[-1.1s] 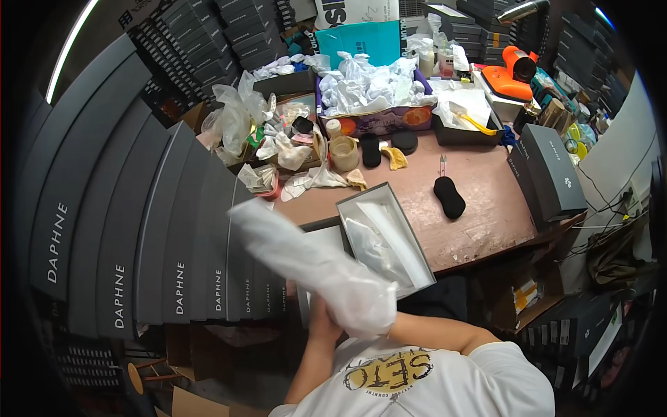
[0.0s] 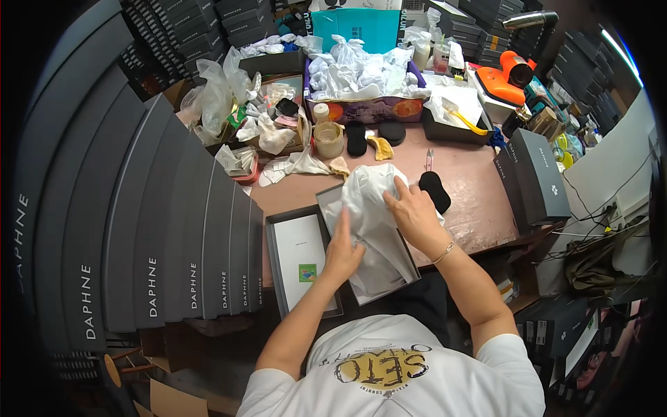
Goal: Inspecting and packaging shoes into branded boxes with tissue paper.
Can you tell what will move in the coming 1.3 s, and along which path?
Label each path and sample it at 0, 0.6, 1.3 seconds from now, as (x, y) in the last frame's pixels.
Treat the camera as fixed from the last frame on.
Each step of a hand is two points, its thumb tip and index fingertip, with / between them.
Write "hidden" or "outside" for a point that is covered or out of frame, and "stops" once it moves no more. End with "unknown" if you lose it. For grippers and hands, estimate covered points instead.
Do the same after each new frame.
shoe wrapped in white bag: (373, 224) (357, 237) hidden
dark gray DAPHNE shoebox lid: (302, 265) (302, 265) (362, 236)
left hand: (360, 242)/(349, 213) (330, 269)/(324, 259) (325, 261)/(320, 247)
right hand: (396, 210)/(387, 197) (370, 226)/(367, 204) (388, 239)/(391, 234)

